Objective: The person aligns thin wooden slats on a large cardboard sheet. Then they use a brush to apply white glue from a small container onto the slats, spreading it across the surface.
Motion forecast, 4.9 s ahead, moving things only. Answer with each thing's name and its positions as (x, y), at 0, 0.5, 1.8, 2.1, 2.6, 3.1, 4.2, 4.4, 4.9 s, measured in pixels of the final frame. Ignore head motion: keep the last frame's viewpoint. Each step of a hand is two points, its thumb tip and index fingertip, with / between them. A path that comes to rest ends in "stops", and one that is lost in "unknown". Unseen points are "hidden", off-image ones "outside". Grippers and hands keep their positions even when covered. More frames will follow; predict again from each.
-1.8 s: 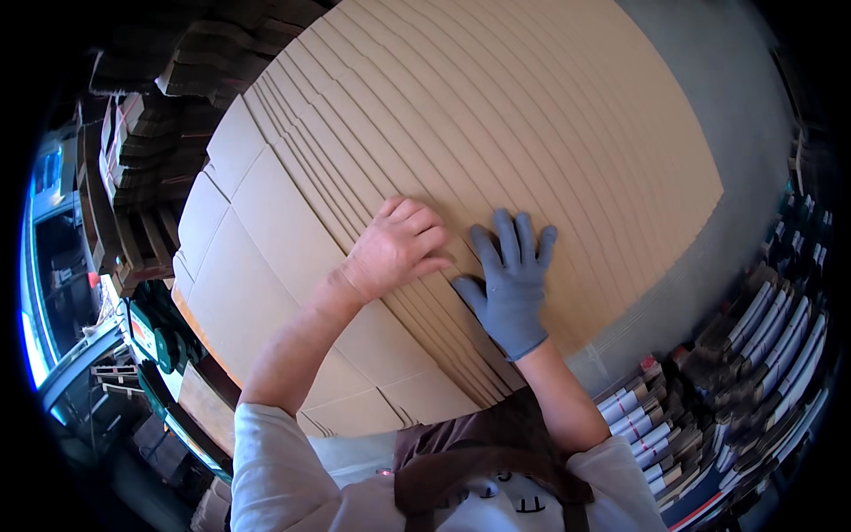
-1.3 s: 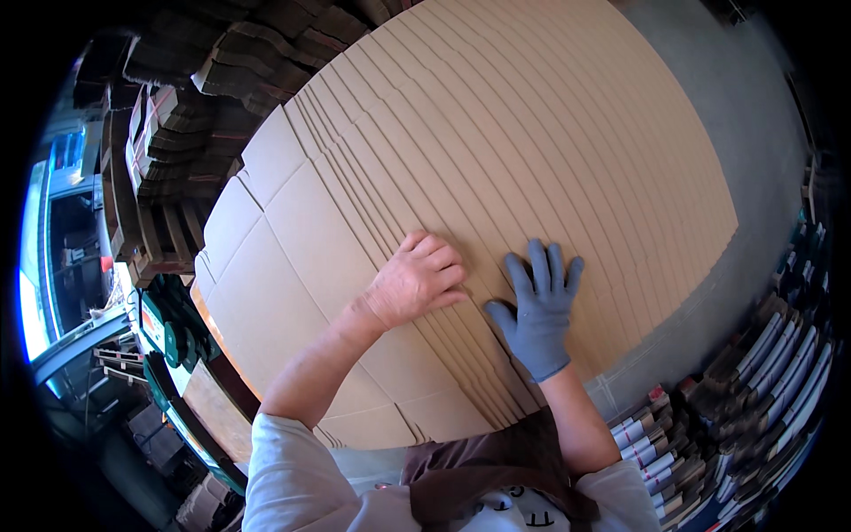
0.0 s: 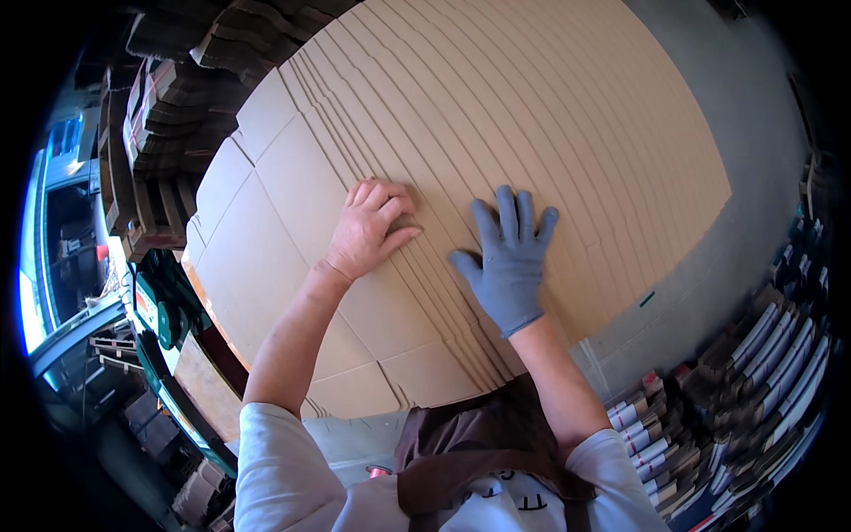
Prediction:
fanned stack of flat cardboard sheets: (449, 186) (424, 189) (433, 195) (437, 201) (421, 195) (413, 196) (412, 198) (404, 196) (405, 195)
left hand: (415, 233)/(408, 209) (423, 242)/(414, 231) (414, 246)/(403, 235) (415, 245)/(406, 234) (411, 253)/(400, 241) (408, 257)/(396, 247) (398, 260)/(388, 247) (398, 260)/(386, 247) (395, 267)/(381, 253)
right hand: (460, 255)/(482, 207) (456, 270)/(478, 219) (456, 270)/(477, 218) (454, 275)/(480, 224) (440, 288)/(464, 239) (442, 288)/(466, 239) (426, 289)/(447, 242) stops

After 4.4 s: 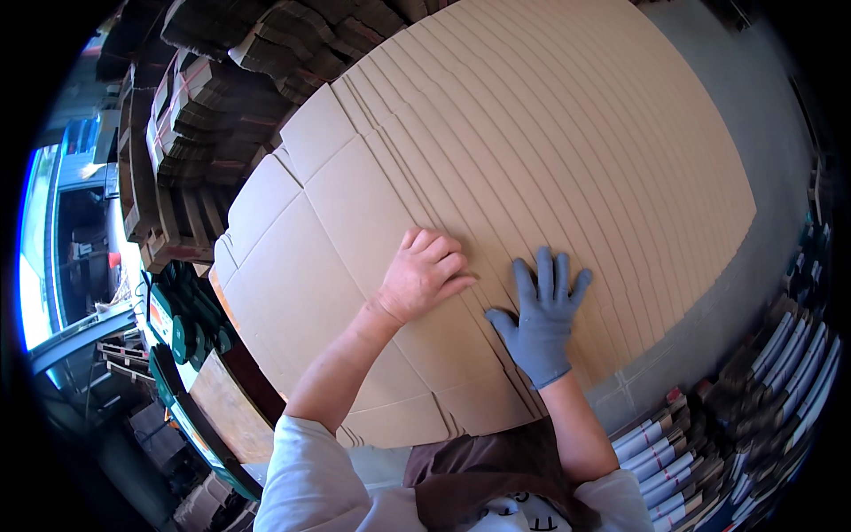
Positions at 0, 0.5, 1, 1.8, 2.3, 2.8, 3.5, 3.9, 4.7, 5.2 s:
fanned stack of flat cardboard sheets: (476, 218) (476, 217) (481, 224) (470, 221) (461, 218) (465, 236) (461, 244) (460, 241) (502, 237) (525, 225)
left hand: (469, 283)/(458, 269) (465, 290)/(453, 276) (462, 289)/(449, 276) (454, 285)/(446, 243) (447, 284)/(418, 223) (454, 293)/(417, 221) (451, 303)/(409, 233) unknown
right hand: (494, 314)/(521, 264) (498, 315)/(522, 264) (497, 314)/(522, 264) (478, 322)/(502, 272) (481, 324)/(502, 271) (484, 316)/(507, 265) (484, 310)/(506, 262) (486, 305)/(506, 260) (574, 359)/(583, 333) (521, 385)/(523, 384)

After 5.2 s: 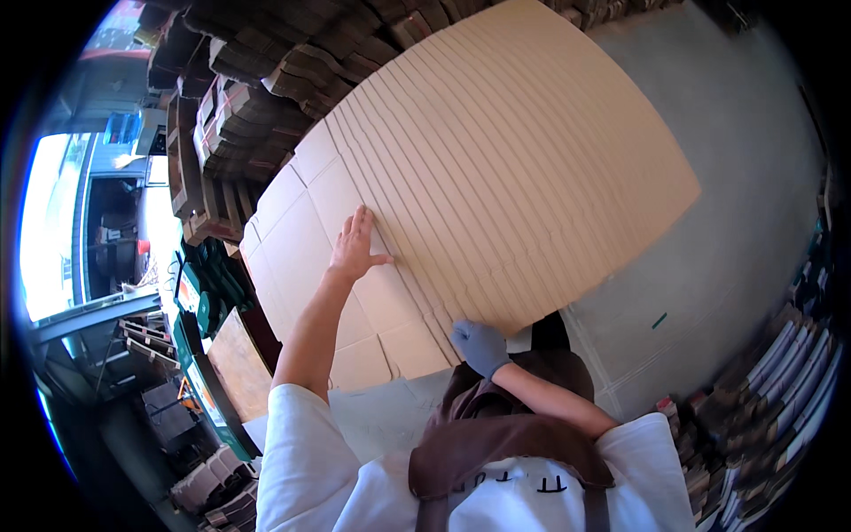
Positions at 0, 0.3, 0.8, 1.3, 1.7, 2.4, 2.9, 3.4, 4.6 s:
fanned stack of flat cardboard sheets: (459, 206) (455, 210) (449, 208) (450, 210) (450, 209) (448, 209) (443, 209) (447, 203) (457, 175)
left hand: (387, 261)/(368, 210) (390, 260)/(383, 206) (400, 256)/(396, 199) (401, 256)/(396, 200) (402, 255)/(396, 200) (401, 255)/(397, 201) (405, 255)/(397, 201) (397, 242)/(395, 199) (429, 192)/(425, 185)
right hand: (453, 331)/(458, 333) (456, 326)/(461, 328) (455, 321)/(461, 325) (455, 320)/(461, 323) (457, 318)/(463, 319) (461, 319)/(463, 319) (456, 316)/(466, 316) (499, 280)/(507, 283) (486, 278)/(492, 282)

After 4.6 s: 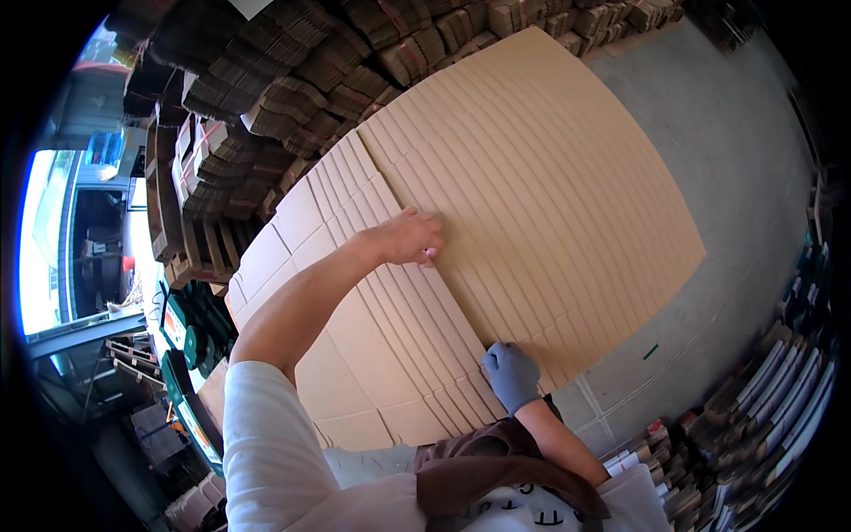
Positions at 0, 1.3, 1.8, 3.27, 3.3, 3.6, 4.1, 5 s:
fanned stack of flat cardboard sheets: (459, 246) (455, 257) (453, 269) (461, 266) (461, 266) (455, 267) (452, 269) (444, 266)
left hand: (429, 266)/(424, 259) (432, 254)/(433, 241) (421, 278)/(427, 265) (428, 276)/(427, 267) (428, 276)/(428, 267) (431, 277)/(430, 268) (430, 277)/(428, 267) (418, 291)/(417, 281)
right hand: (488, 355)/(493, 357) (493, 349)/(502, 352) (490, 357)/(497, 359) (485, 355)/(494, 358) (486, 355)/(494, 358) (487, 353)/(494, 357) (491, 356)/(497, 359) (475, 371)/(480, 375)

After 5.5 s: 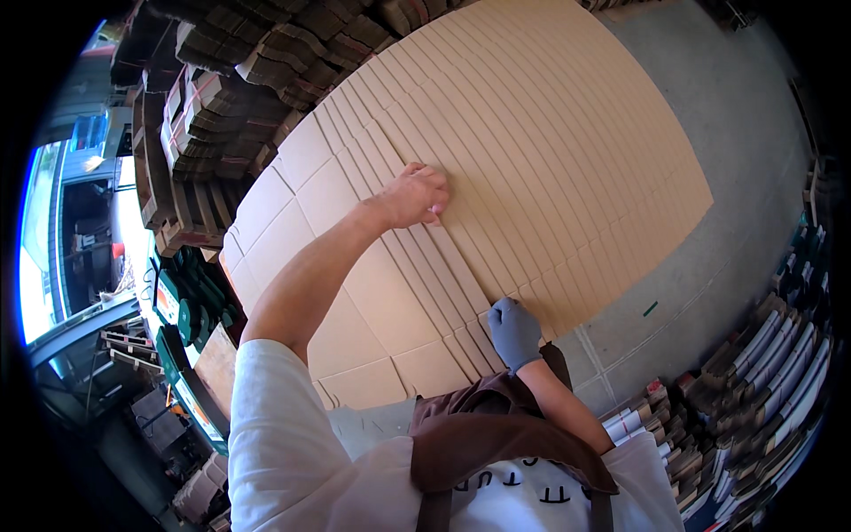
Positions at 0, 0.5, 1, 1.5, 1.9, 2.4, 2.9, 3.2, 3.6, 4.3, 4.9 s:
left hand: (432, 222)/(432, 213) (434, 218)/(434, 209) (434, 219)/(434, 208) (422, 234)/(420, 223) (425, 232)/(423, 222) (424, 229)/(423, 221) (425, 229)/(422, 220) (415, 241)/(413, 232) stops
right hand: (494, 308)/(498, 311) (495, 306)/(501, 309) (478, 312)/(487, 314) (475, 314)/(481, 316) (479, 311)/(484, 315) (479, 310)/(486, 313) (464, 313)/(473, 313) (462, 314)/(470, 317) (460, 312)/(469, 315) (461, 307)/(469, 309) (465, 304)/(472, 306)

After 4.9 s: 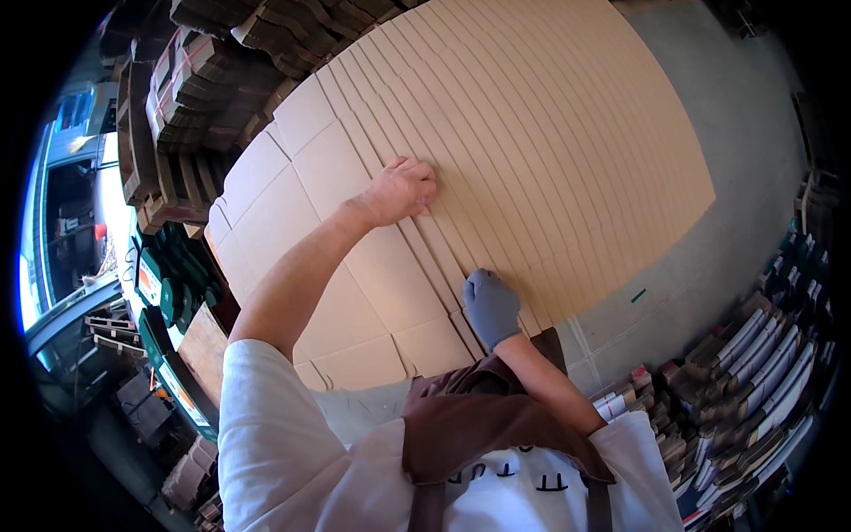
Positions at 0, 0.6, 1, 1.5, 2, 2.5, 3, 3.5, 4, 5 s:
fanned stack of flat cardboard sheets: (457, 184) (445, 181) (446, 177) (448, 176) (440, 180) (425, 188) (436, 181) (440, 187) (431, 189) (425, 198)
left hand: (422, 210)/(422, 202) (410, 217)/(410, 207) (409, 221)/(406, 211) (410, 224)/(404, 218) (413, 229)/(409, 221) (421, 222)/(415, 220) (419, 222)/(411, 219) (413, 221)/(417, 199) (415, 218)/(376, 184) (419, 215)/(379, 180)
right hand: (469, 282)/(475, 285) (445, 287)/(455, 290) (447, 286)/(455, 290) (446, 288)/(453, 292) (449, 289)/(456, 293) (458, 282)/(463, 286) (455, 282)/(460, 286) (455, 279)/(461, 284) (455, 281)/(464, 281) (469, 271)/(475, 272)

